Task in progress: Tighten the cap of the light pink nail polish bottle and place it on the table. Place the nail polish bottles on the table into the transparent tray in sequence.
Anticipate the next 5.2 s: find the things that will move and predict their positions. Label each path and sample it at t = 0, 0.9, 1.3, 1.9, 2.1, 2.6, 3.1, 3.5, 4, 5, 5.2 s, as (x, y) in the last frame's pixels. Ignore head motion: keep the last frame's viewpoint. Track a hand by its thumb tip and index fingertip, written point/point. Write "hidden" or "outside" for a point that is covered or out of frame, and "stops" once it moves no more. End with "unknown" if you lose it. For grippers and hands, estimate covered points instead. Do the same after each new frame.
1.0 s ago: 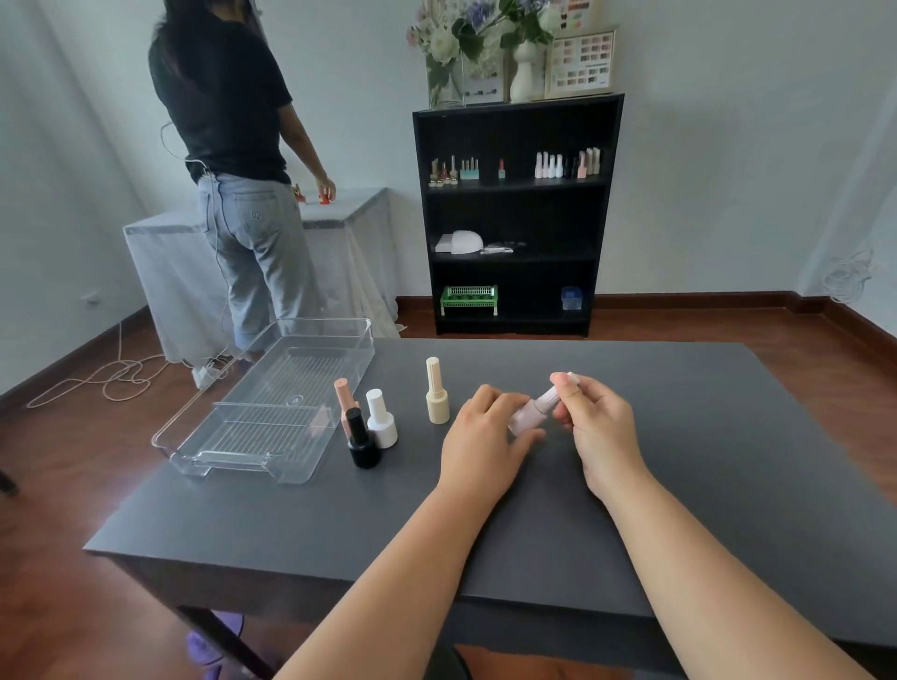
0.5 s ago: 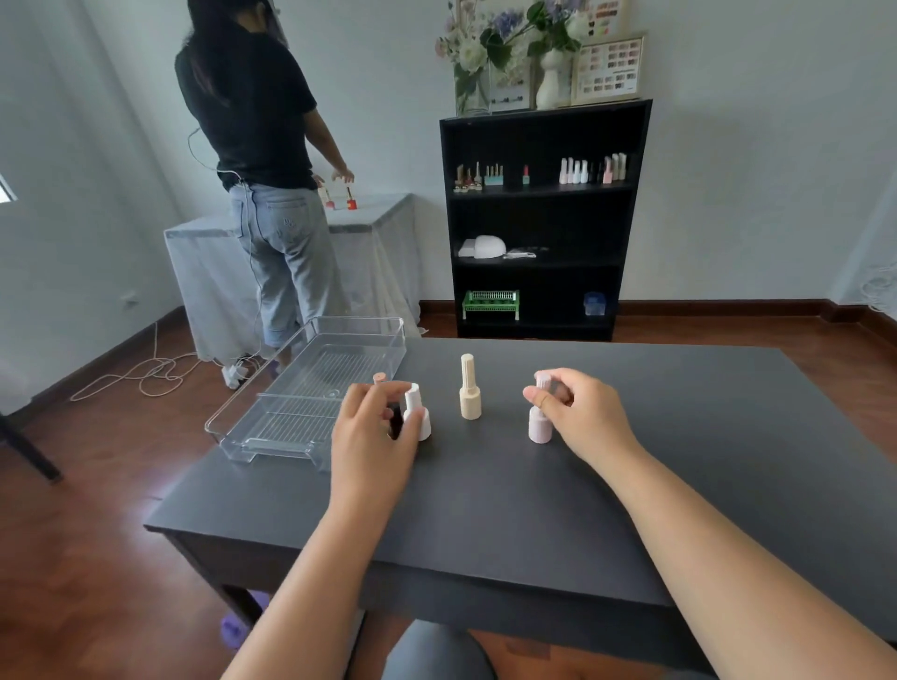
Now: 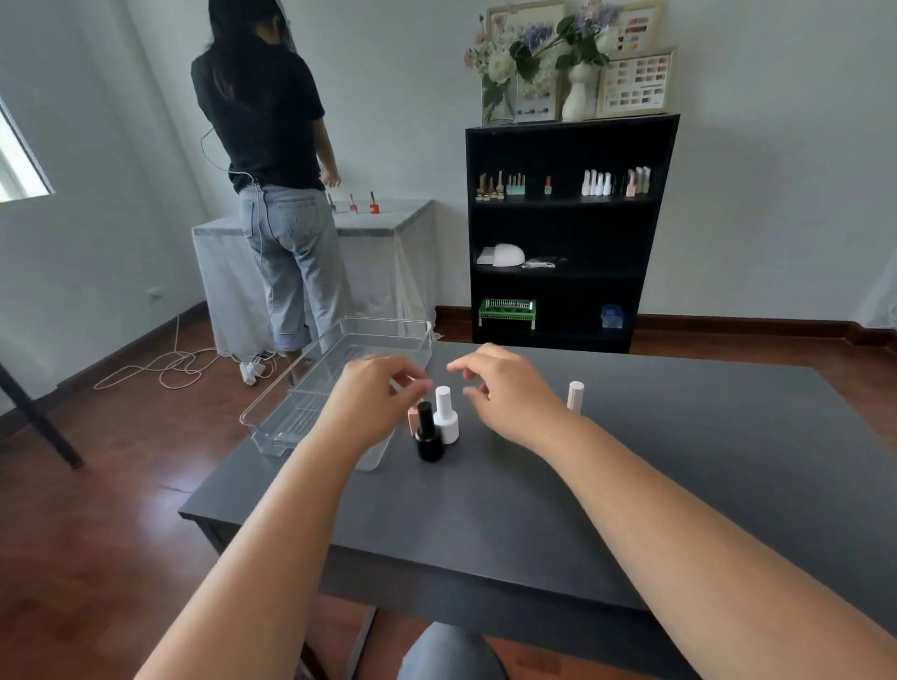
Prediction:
light pink nail polish bottle: (573, 407) (573, 407) (573, 407) (573, 407) (573, 407) (573, 407) (573, 407) (532, 377) (400, 323) (393, 337) (395, 336)
black nail polish bottle: (428, 436) (335, 329) (341, 341) (344, 334) stops
white nail polish bottle: (446, 419) (391, 332) (364, 332) stops
cream nail polish bottle: (498, 400) (498, 400) (498, 400) (498, 400) (498, 400) (498, 400) (496, 403) (445, 334) (347, 349) (380, 337) (380, 335)
left hand: (425, 382)/(423, 383) (329, 313)/(339, 300) (342, 327)/(345, 320) (337, 323)/(342, 312) (331, 322)/(337, 305) (445, 310)/(452, 293) (501, 382)/(508, 375) (440, 301)/(440, 289) (348, 325)/(349, 321) (374, 313)/(379, 307) (377, 313)/(379, 300)
right hand: (467, 387)/(448, 365) (391, 318)/(392, 310) (372, 318)/(366, 314) (369, 322)/(357, 314) (377, 322)/(357, 294) (476, 324)/(465, 303) (568, 410)/(546, 389) (538, 352)/(531, 347) (403, 299)/(400, 293) (392, 313)/(386, 309) (404, 314)/(393, 306)

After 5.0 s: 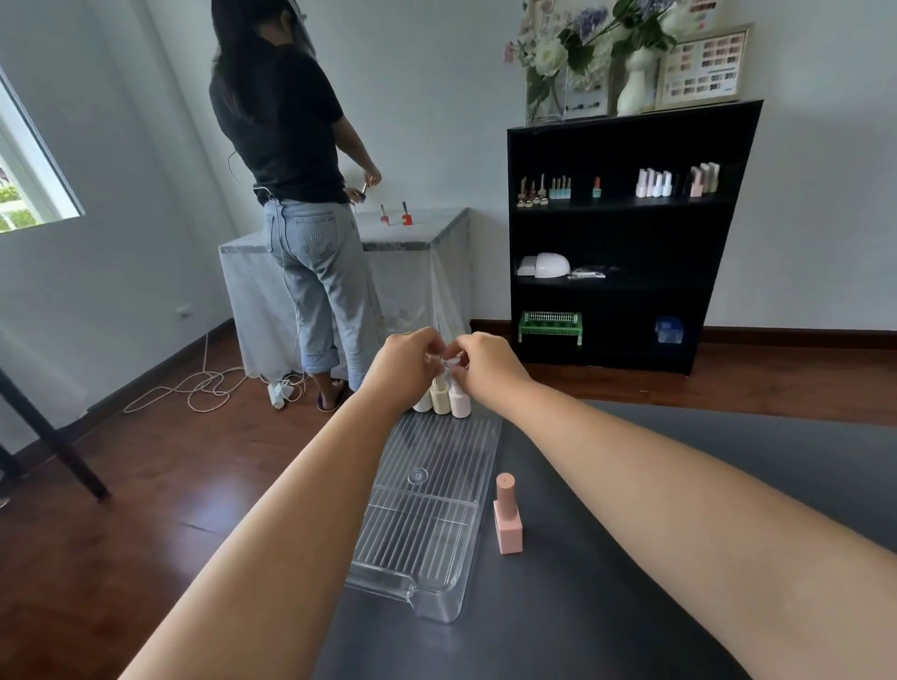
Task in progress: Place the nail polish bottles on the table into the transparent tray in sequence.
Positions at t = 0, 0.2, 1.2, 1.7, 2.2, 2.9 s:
square peach-pink nail polish bottle: (507, 522) (507, 522) (508, 520) (525, 426) (486, 398) (481, 394)
left hand: (432, 363)/(439, 355) (436, 363)/(439, 347) (454, 469)/(454, 456) (448, 466)/(456, 465) stops
right hand: (457, 365)/(448, 358) (472, 365)/(456, 353) (498, 494)/(493, 477) (534, 395)/(530, 381) (505, 375)/(479, 370) (495, 376)/(468, 348)

